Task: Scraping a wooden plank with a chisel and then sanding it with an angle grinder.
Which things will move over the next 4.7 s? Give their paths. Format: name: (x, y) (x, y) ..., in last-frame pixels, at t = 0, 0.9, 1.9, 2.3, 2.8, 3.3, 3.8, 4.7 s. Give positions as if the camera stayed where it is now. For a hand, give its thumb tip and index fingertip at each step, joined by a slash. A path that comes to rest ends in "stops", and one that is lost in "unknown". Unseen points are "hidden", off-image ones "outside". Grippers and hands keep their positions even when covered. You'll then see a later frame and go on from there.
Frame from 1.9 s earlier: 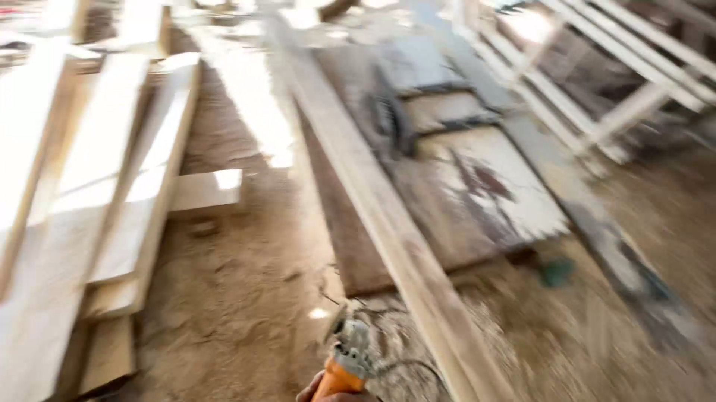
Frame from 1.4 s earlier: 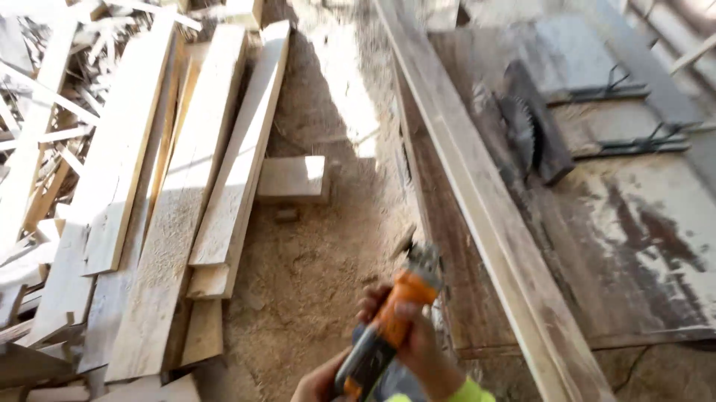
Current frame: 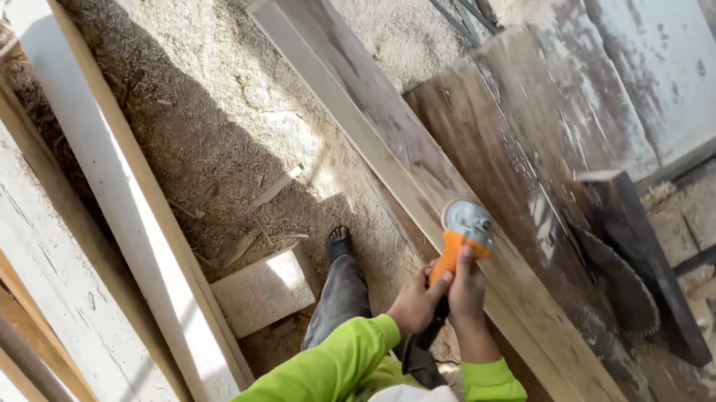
orange angle grinder: (451, 260) (404, 196) (400, 221) (432, 269) outside (391, 216) (293, 119) (340, 131)
left hand: (448, 278)/(439, 269) (393, 213)/(401, 215) (379, 234)/(393, 242) (405, 279)/(412, 295) outside (378, 232)/(383, 234) (280, 133)/(294, 146) (323, 143)/(333, 156)
right hand: (472, 250)/(445, 256) (404, 184)/(395, 201) (401, 210)/(407, 214) (436, 263)/(436, 263) outside (391, 211)/(387, 220) (287, 106)/(294, 124) (341, 120)/(337, 142)

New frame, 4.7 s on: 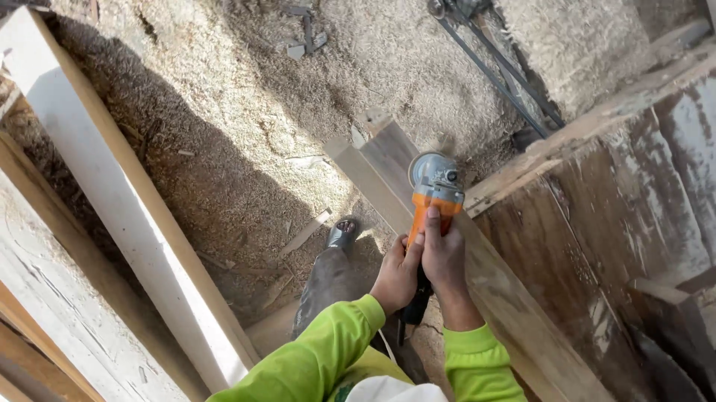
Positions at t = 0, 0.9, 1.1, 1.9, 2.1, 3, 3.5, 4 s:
orange angle grinder: (431, 218) outside outside (409, 206) (479, 282) outside (444, 219) (574, 360)
left hand: (419, 237)/(420, 238) outside outside (393, 221)/(404, 211) (459, 296)/(465, 290) outside (407, 240)/(424, 239) (546, 366)/(546, 356)
right hand: (436, 210)/(424, 225) outside outside (406, 201)/(408, 201) (486, 282)/(480, 276) outside (458, 231)/(454, 227) (599, 375)/(585, 362)

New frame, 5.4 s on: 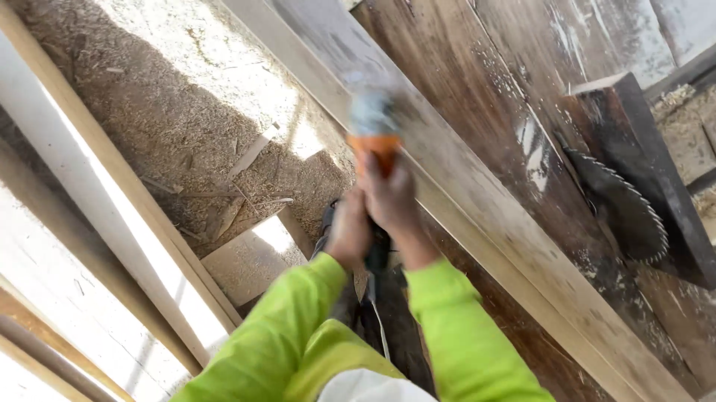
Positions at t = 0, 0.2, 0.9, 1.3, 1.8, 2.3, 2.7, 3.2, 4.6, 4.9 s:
orange angle grinder: (376, 159) (349, 130) (597, 364) outside (513, 277) outside outside outside outside outside
left hand: (359, 189)/(379, 194) (333, 163)/(358, 158) (577, 374)/(575, 377) outside (479, 292)/(490, 274) outside outside outside outside outside
right hand: (368, 156)/(366, 166) (336, 129)/(347, 138) (615, 370)/(602, 359) outside (544, 304)/(525, 288) outside outside outside outside outside

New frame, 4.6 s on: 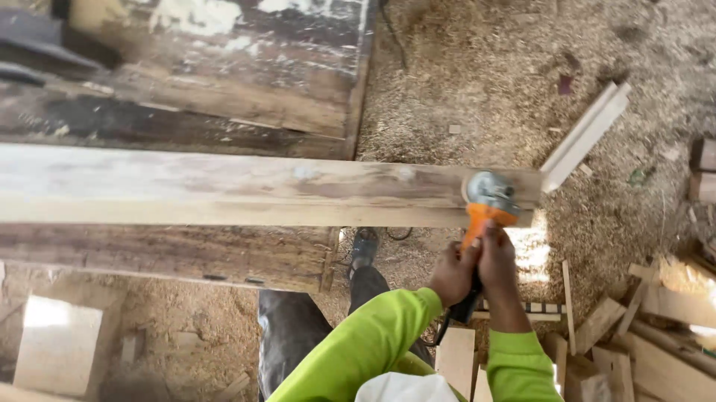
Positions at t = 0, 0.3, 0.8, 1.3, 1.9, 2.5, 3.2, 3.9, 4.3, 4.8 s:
orange angle grinder: (480, 230) (376, 222) (53, 255) (339, 228) (419, 229) (158, 254) (499, 235) (135, 248) (338, 213) (488, 214)
left hand: (472, 242)/(466, 250) (374, 240)/(376, 242) (51, 286)/(93, 251) (335, 249)/(351, 246) (415, 244)/(411, 245) (162, 283)/(196, 262) (493, 245)/(482, 252) (140, 279)/(177, 250) (327, 236)/(347, 232) (479, 232)/(471, 227)
right hand: (489, 222)/(476, 230) (380, 215)/(375, 217) (1, 269)/(60, 253) (327, 228)/(336, 226) (427, 221)/(419, 227) (117, 266)/(147, 266) (510, 227)/(493, 240) (103, 260)/(140, 249) (325, 212)/(333, 210) (495, 206)/(479, 215)

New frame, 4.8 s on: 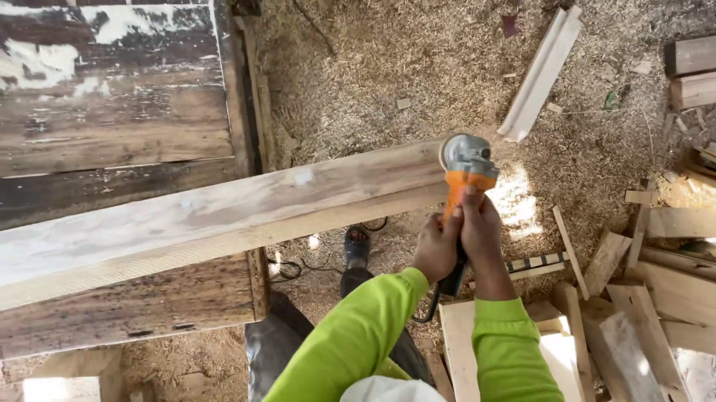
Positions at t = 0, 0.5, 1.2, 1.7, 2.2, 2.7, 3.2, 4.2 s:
orange angle grinder: (462, 197) (403, 218) (373, 246) (152, 321) (442, 224) (434, 259) (146, 337) (430, 228)
left hand: (457, 219)/(449, 213) (397, 246)/(406, 242) (371, 267)/(382, 262) (165, 345)/(191, 312) (439, 248)/(438, 246) (431, 279)/(427, 275) (153, 358)/(185, 329) (424, 246)/(431, 251)
right hand: (465, 188)/(454, 199) (405, 218)/(399, 215) (369, 246)/(372, 239) (105, 353)/(136, 319) (446, 225)/(437, 228) (438, 257)/(431, 252) (108, 359)/(138, 345) (431, 225)/(424, 231)

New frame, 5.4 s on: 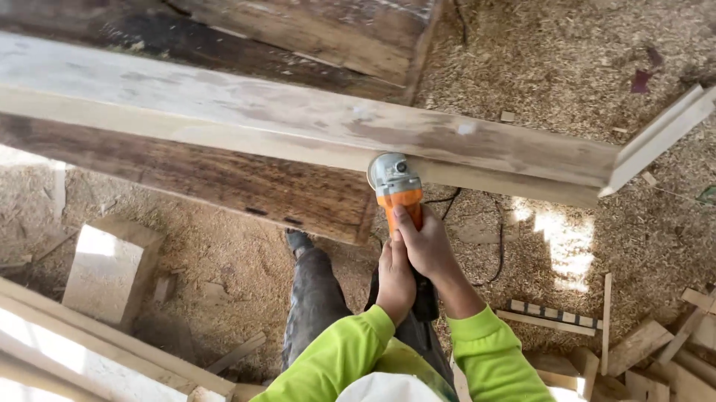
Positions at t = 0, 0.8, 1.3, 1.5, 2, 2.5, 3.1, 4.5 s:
orange angle grinder: (404, 214) (524, 226) (600, 246) (554, 245) (381, 230) (332, 217) (313, 207) (558, 237)
left hand: (394, 235)/(410, 237) (503, 245)/(512, 247) (598, 260)/(585, 270) (550, 260)/(539, 264) (374, 249)/(389, 245) (332, 238)/(339, 230) (305, 226)/(329, 215) (555, 249)/(538, 254)
right hand: (397, 208)/(399, 215) (542, 223)/(518, 227) (615, 239)/(590, 244) (565, 240)/(550, 242) (371, 229)/(373, 223) (321, 218)/(327, 218) (295, 202)/(310, 194) (577, 232)/(553, 232)

